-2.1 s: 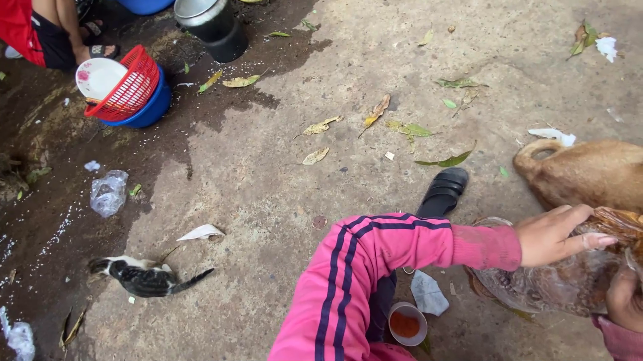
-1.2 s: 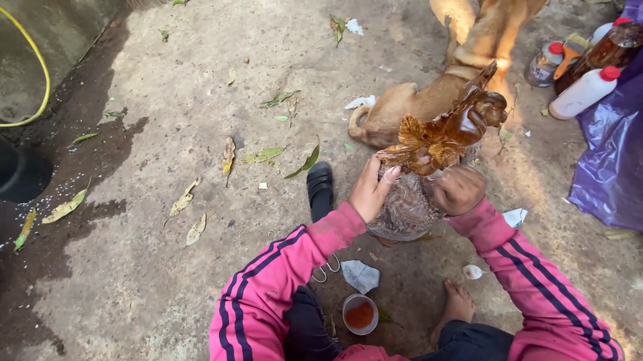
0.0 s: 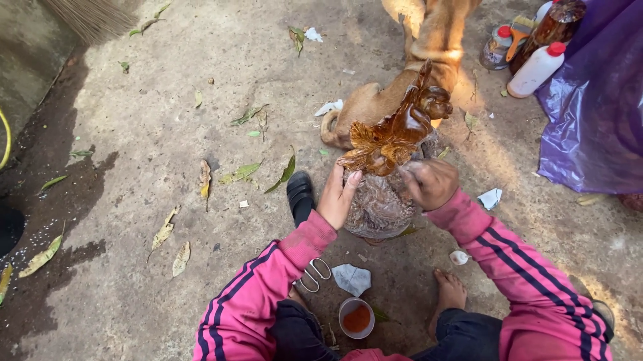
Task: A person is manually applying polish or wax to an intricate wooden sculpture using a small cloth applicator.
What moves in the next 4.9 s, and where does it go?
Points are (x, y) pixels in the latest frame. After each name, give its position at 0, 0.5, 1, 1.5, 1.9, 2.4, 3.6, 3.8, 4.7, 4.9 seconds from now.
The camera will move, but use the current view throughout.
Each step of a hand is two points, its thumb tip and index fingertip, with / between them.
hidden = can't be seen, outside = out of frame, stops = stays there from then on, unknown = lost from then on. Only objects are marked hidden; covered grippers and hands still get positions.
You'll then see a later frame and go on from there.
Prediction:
small folded gray cloth: (410, 169) (409, 167) (423, 143) (420, 143) (416, 145) (410, 147) (422, 138) (430, 149) (414, 160) (417, 157)
left hand: (358, 175)/(350, 152) (359, 175)/(350, 153) (359, 176)/(351, 153) (356, 178)/(351, 157) (348, 181)/(343, 165) (342, 182)/(338, 166) (353, 179)/(346, 155) (352, 179)/(346, 156) (343, 182)/(337, 165) (341, 182)/(337, 167)
right hand: (409, 169)/(412, 169) (407, 166)/(410, 173) (421, 144)/(417, 145) (418, 143)/(417, 144) (418, 146)/(414, 142) (413, 151)/(409, 152) (418, 139)/(418, 145) (429, 149)/(430, 154) (412, 140)/(415, 140) (417, 143)/(419, 144)

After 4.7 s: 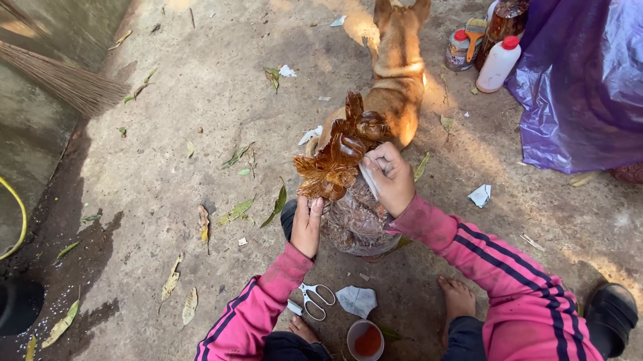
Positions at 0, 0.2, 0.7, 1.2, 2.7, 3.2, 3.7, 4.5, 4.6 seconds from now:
small folded gray cloth: (373, 174) (376, 171) (372, 180) (372, 170) (379, 177) (372, 175) (373, 173) (379, 170) (386, 167)
right hand: (367, 156)/(369, 156) (372, 158)/(374, 158) (365, 175)/(367, 175) (366, 173)/(369, 171) (372, 174)/(377, 175) (361, 170)/(365, 169) (364, 168)/(370, 167) (365, 164)/(370, 163) (377, 156)/(381, 155)

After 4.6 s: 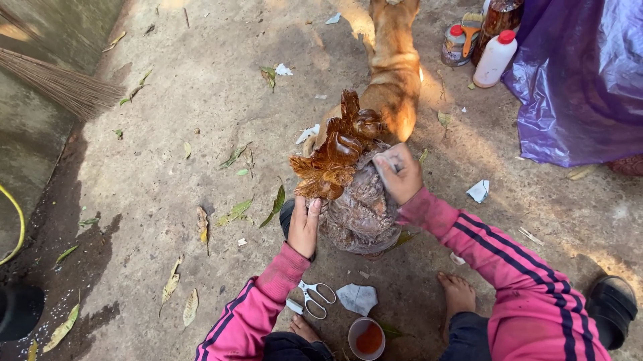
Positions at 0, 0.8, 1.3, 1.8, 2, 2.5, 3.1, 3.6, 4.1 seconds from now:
small folded gray cloth: (385, 165) (376, 175) (388, 157) (362, 175) (360, 179) (361, 138) (368, 140) (377, 147) (367, 135)
right hand: (376, 155)/(380, 154) (367, 170)/(371, 168) (381, 151)/(385, 152) (359, 181)/(365, 186) (359, 181)/(364, 183) (363, 139)/(360, 137) (371, 139)/(365, 138) (381, 147)/(377, 143) (361, 129)/(369, 132)

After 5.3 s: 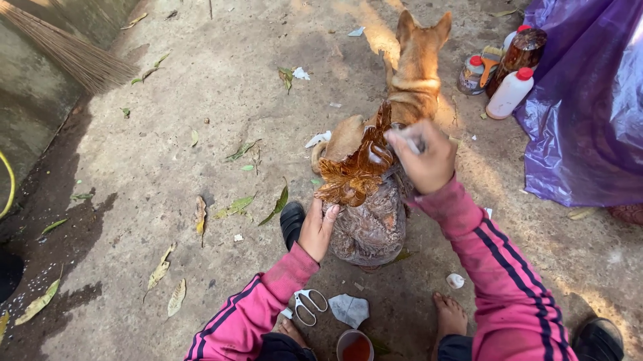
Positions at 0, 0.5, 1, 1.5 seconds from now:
right hand: (394, 134)/(399, 136) (394, 122)/(405, 122) (403, 128)/(415, 128) (395, 130)/(408, 128)

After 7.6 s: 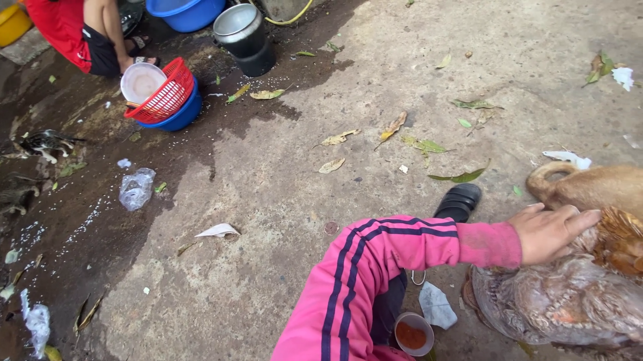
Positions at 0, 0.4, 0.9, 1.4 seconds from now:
carved wooden sculpture: (578, 281) (617, 289) (607, 291) (612, 293)
left hand: (566, 247)/(600, 210) (550, 234)/(583, 207) (538, 244)/(560, 207) (538, 245)/(560, 208)
right hand: (624, 242)/outside outside outside outside

